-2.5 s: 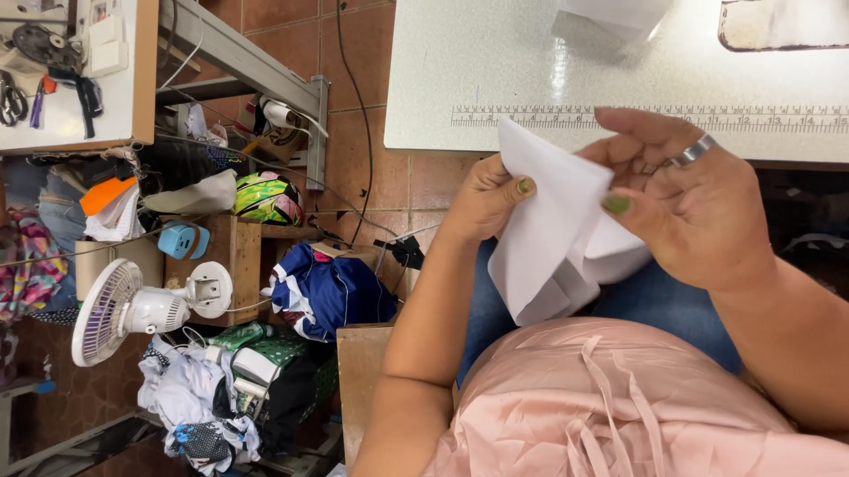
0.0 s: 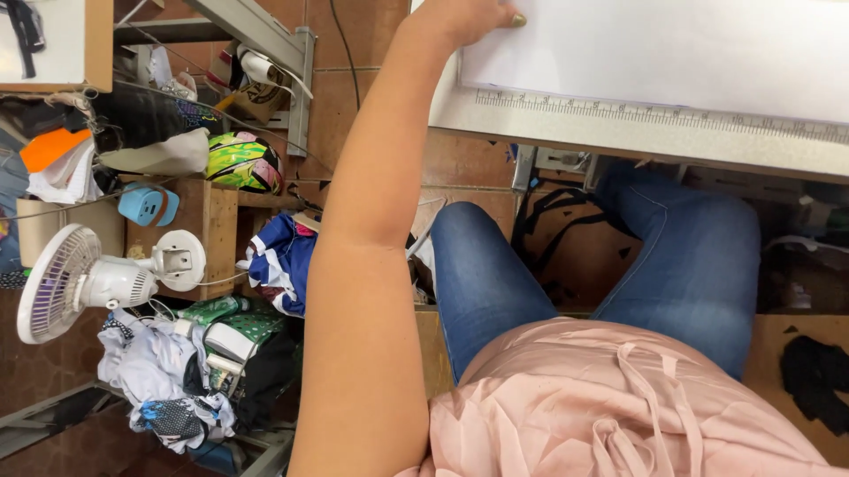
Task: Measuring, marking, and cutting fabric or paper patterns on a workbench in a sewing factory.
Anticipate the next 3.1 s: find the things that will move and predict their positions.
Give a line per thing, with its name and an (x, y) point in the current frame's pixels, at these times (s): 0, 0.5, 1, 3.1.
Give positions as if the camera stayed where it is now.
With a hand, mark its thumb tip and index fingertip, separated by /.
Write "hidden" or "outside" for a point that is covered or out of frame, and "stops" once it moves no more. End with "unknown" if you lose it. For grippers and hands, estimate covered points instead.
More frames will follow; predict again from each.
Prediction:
white folded fabric strip: (663, 50) (695, 62) (710, 78) hidden
left hand: (522, 19)/(506, 5) (527, 26)/outside (504, 34)/(481, 24) unknown

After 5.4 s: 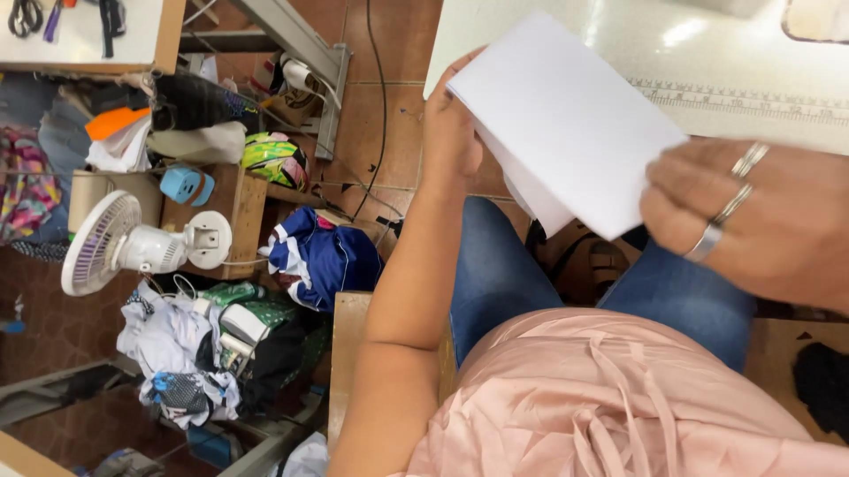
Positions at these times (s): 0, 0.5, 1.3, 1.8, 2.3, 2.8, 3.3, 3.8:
white folded fabric strip: (564, 126) (544, 119) (607, 151) (615, 111) (546, 96) (543, 108) (535, 129) (579, 169)
left hand: (483, 72)/(484, 53) (486, 69)/(474, 37) (553, 90)/(577, 92) (617, 115)/(595, 92) (547, 87)/(527, 77) (487, 82)/(476, 59) (441, 80)/(437, 51) (482, 102)/(486, 102)
right hand: (640, 225)/(643, 212) (614, 202)/(626, 213) (632, 143)/(608, 133) (633, 93)/(641, 90) (622, 163)/(614, 144) (618, 149)/(609, 161) (635, 170)/(623, 156) (693, 198)/(674, 178)

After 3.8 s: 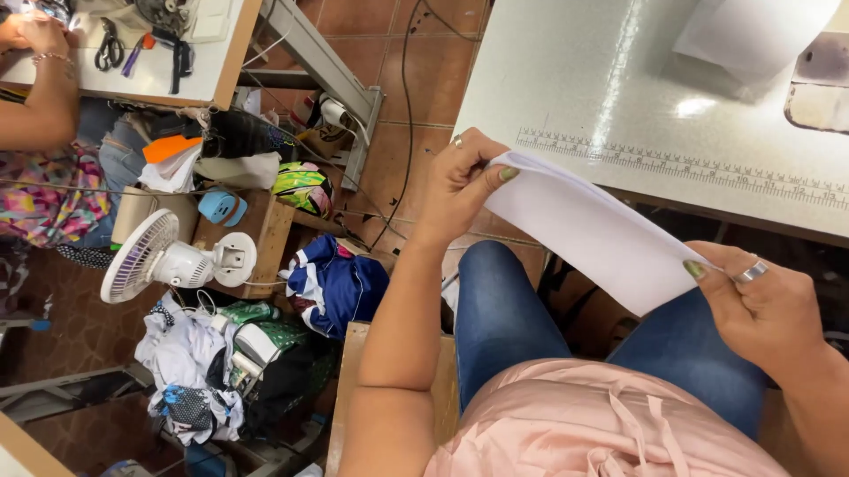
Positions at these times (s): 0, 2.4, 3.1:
white folded fabric strip: (597, 232) (551, 248) (557, 245)
large black tailor's scissors: hidden (808, 294) (695, 306)
left hand: (510, 169)/(513, 167) (523, 183)/(543, 175) (529, 186)/(550, 178)
right hand: (709, 267)/(691, 246) (761, 381)/(812, 399) (744, 331)/(750, 380)

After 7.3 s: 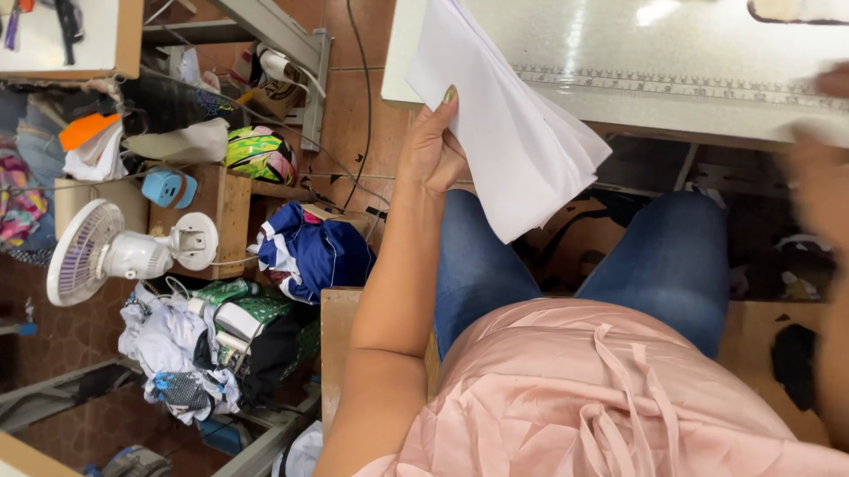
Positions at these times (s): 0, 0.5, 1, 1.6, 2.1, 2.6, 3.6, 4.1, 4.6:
white folded fabric strip: (507, 119) (461, 122) (483, 137) (554, 144) (572, 147) (564, 143) (561, 146) (549, 145) (550, 147)
left hand: (453, 94)/(457, 77) (419, 100)/(420, 86) (440, 120)/(434, 92) (548, 160)/(525, 97) (546, 146)/(516, 73) (564, 156)/(535, 109) (519, 136)/(522, 93) (556, 138)/(538, 109) (542, 133)/(531, 141)
right hand: (731, 148)/(743, 102) (598, 178)/(597, 164) (577, 165)/(561, 126) (571, 114)/(559, 106) (571, 107)/(542, 104) (607, 142)/(590, 139) (570, 109)/(560, 105) (561, 111)/(554, 107) (566, 118)/(566, 115)

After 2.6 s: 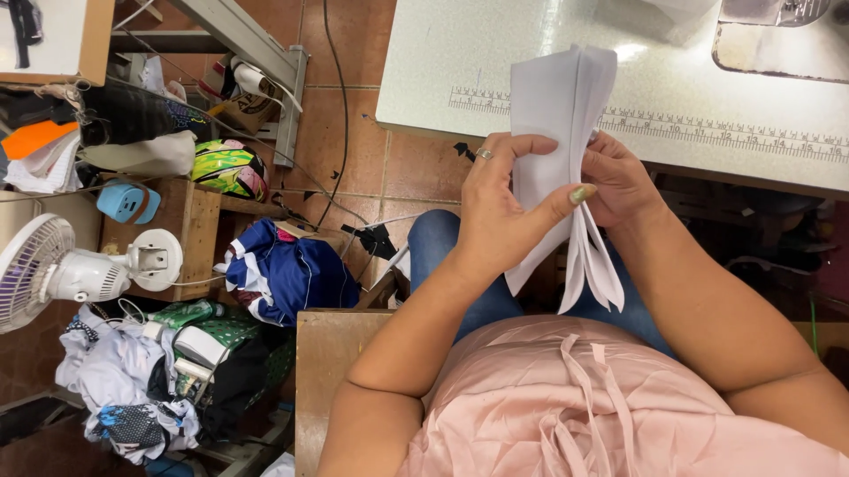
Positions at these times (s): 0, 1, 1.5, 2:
left hand: (581, 188)/(550, 140) (530, 165)/(537, 124) (570, 169)/(549, 140) (552, 163)/(538, 170)
right hand: (598, 171)/(582, 167) (573, 140)/(562, 136) (564, 142)/(557, 137) (565, 148)/(564, 145)

